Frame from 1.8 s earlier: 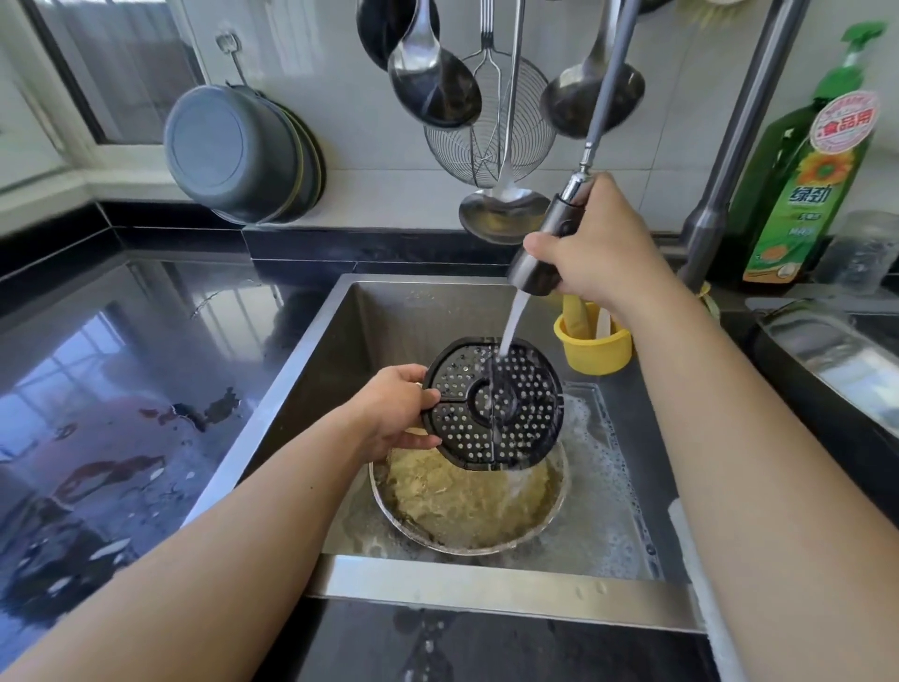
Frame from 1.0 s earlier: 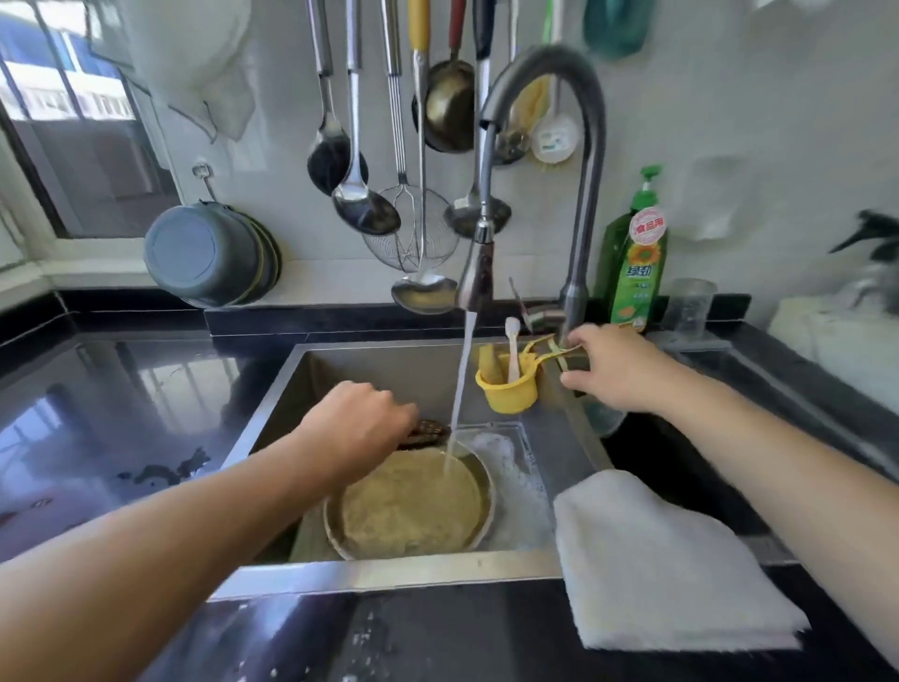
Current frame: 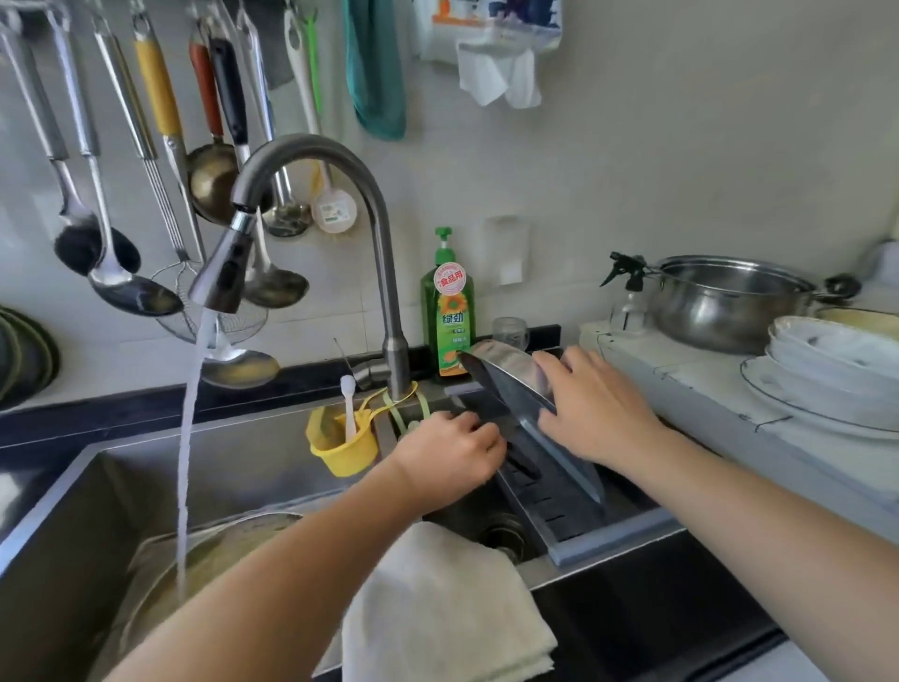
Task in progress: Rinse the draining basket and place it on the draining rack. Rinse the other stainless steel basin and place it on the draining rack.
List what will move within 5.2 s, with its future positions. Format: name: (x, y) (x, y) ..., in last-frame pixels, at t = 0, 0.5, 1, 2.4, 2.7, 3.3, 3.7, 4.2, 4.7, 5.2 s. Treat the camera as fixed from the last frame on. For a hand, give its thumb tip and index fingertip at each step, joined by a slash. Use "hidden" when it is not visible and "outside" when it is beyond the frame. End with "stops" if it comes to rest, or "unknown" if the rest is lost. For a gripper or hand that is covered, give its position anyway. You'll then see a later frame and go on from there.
stainless steel basin: (211, 577) (211, 577) (211, 577) (239, 604) (233, 591) (176, 562) (158, 522) (179, 564) (228, 539) (182, 528)
stainless steel basin: (514, 378) (510, 385) (492, 430) hidden (493, 429) stops
pull-out faucet spray head: (225, 270) (225, 270) (225, 270) (242, 298) (253, 397) (253, 403) (276, 390) (258, 387) (200, 390) (243, 408)
left hand: (477, 452)/(485, 443) (481, 486)/(497, 429) (386, 473)/(398, 461) (142, 644)/(136, 665) (128, 630)/(137, 631) (137, 526)/(112, 542) (105, 476)/(80, 497) (89, 508)/(65, 544) (128, 528)/(135, 505) (106, 518)/(128, 485)
right hand: (542, 410)/(542, 377) (534, 417)/(539, 356) (490, 482)/(513, 422) (237, 250)/(227, 254) (237, 350)/(245, 354) (238, 359)/(255, 357) (263, 353)/(277, 351) (252, 350)/(270, 350) (214, 356)/(221, 353) (240, 367)/(243, 363)

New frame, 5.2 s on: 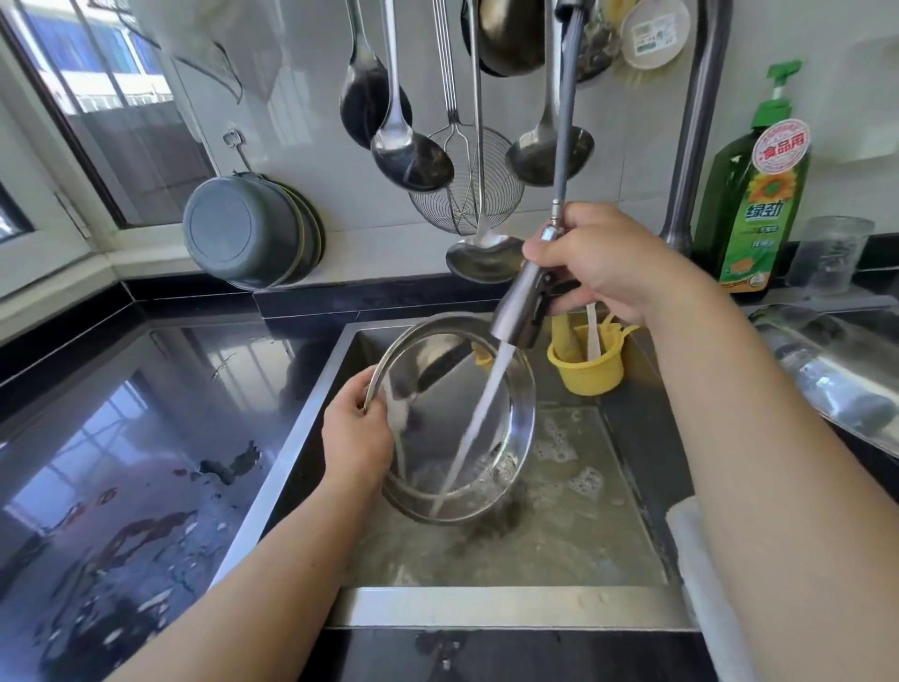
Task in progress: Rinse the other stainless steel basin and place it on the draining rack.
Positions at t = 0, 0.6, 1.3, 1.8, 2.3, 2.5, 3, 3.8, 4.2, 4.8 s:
stainless steel basin: (449, 418) (435, 458) (490, 442) (464, 399) (472, 411) (469, 409) (464, 406) (469, 413) (461, 427) (463, 438)
pull-out faucet spray head: (525, 300) (551, 292) (582, 286) (530, 284) (498, 284) (495, 284) (500, 283) (557, 287) (472, 283) (552, 284)
left hand: (380, 394)/(397, 366) (382, 376)/(365, 383) (456, 365)/(454, 366) (438, 342)/(442, 350) (427, 357)/(448, 352) (426, 359)/(457, 353) (408, 343)/(438, 343) (431, 411)/(446, 405) (358, 426)/(377, 418) (374, 424)/(393, 421)
right hand: (526, 249)/(528, 245) (548, 236)/(557, 224) (577, 234)/(584, 220) (537, 230)/(544, 228) (510, 222)/(518, 231) (509, 224)/(516, 230) (511, 223)/(518, 230) (554, 234)/(564, 230) (496, 227)/(501, 227) (548, 231)/(563, 220)

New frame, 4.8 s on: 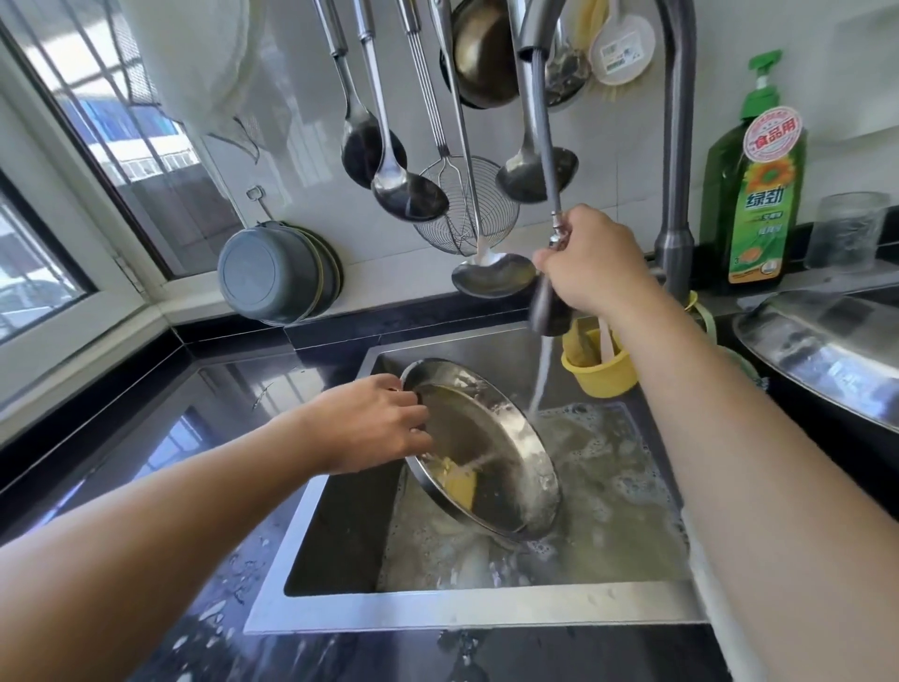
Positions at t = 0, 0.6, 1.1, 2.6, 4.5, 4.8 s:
stainless steel basin: (478, 450) (500, 444) (462, 458) (467, 436) (432, 424) (473, 399)
pull-out faucet spray head: (552, 295) (465, 293) (527, 301) (508, 148) stops
thin faucet lever: hidden hidden hidden (592, 257) (615, 254) (615, 254)
left hand: (395, 443)/(410, 439) (410, 442)/(409, 444) (415, 421)/(435, 402) (437, 370)/(448, 361) (345, 393)/(347, 376) (368, 376)/(369, 355)
right hand: (537, 248)/(551, 236) (478, 246)/(489, 245) (509, 257)/(520, 250) (610, 293)/(586, 262) (626, 299)/(620, 261) (758, 259)/(767, 227)

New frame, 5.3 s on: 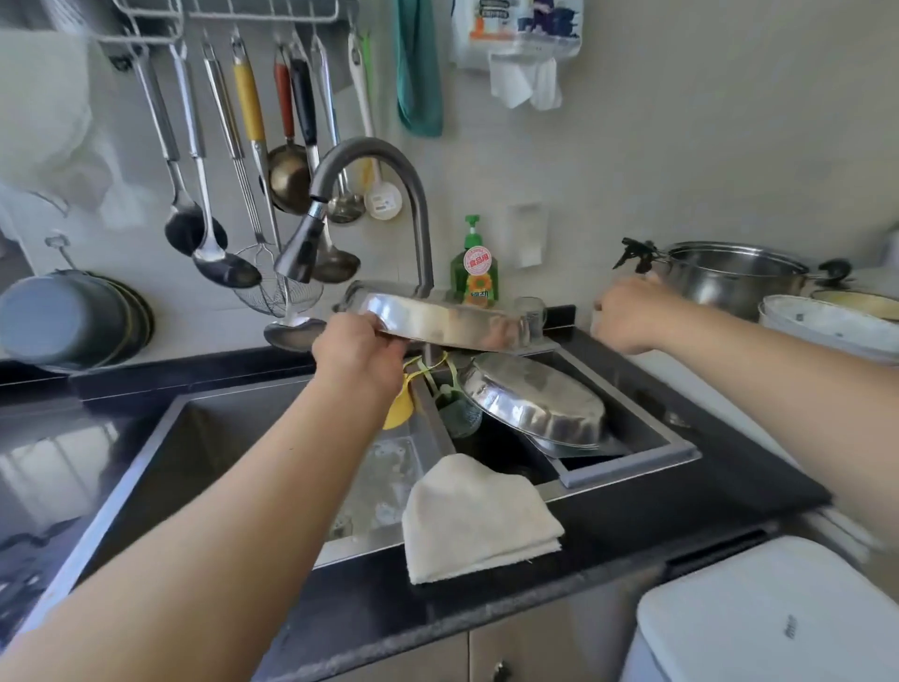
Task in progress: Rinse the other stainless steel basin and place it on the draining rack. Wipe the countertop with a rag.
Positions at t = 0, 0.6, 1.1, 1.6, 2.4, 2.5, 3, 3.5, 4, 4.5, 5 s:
stainless steel basin: (438, 319) (539, 388) (532, 399) stops
white folded rag: (475, 523) (475, 523) (475, 523) (501, 517) (284, 599) (116, 649) outside (55, 541) (117, 416) outside outside
left hand: (380, 332)/(378, 319) (470, 377)/(474, 378) (360, 451)/(359, 447) (504, 490)/(488, 460) (306, 640)/(315, 567) outside/(154, 606) outside (55, 539)/(92, 487) (92, 415)/(111, 396) outside outside
right hand: (600, 324)/(603, 313) (617, 361)/(621, 348) (564, 388)/(563, 379) (560, 460)/(536, 460) (356, 542)/(336, 529) (293, 556)/(277, 545) outside (86, 515)/(78, 512) (111, 416)/(118, 390) outside outside

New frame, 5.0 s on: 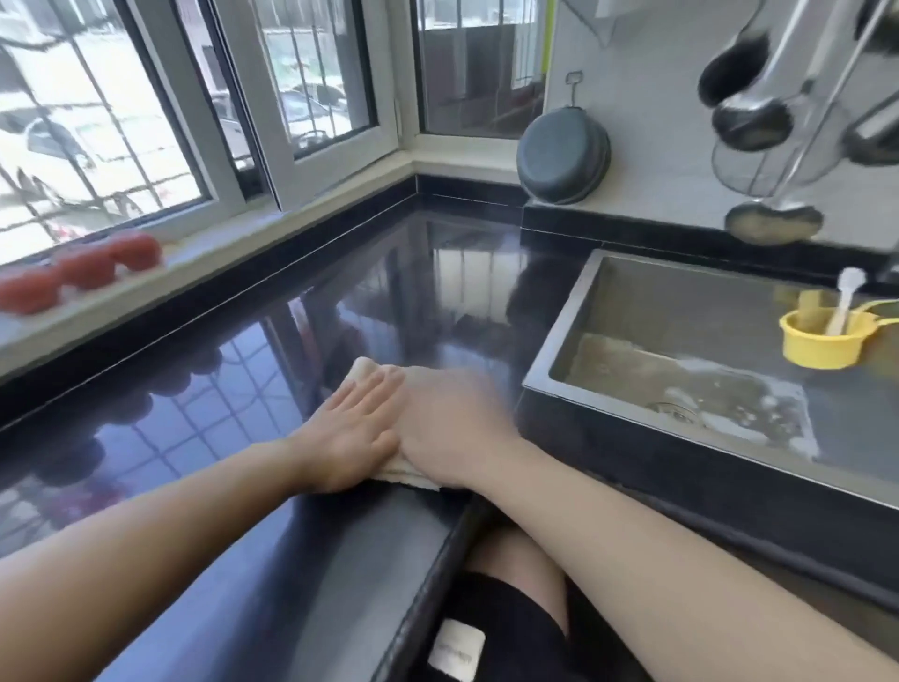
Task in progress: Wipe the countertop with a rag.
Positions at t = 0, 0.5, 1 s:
white folded rag: (393, 426) (786, 469) outside
left hand: (396, 422)/(406, 375) (837, 512)/(824, 451) outside
right hand: (407, 429)/(415, 395) (873, 531)/(852, 473) outside

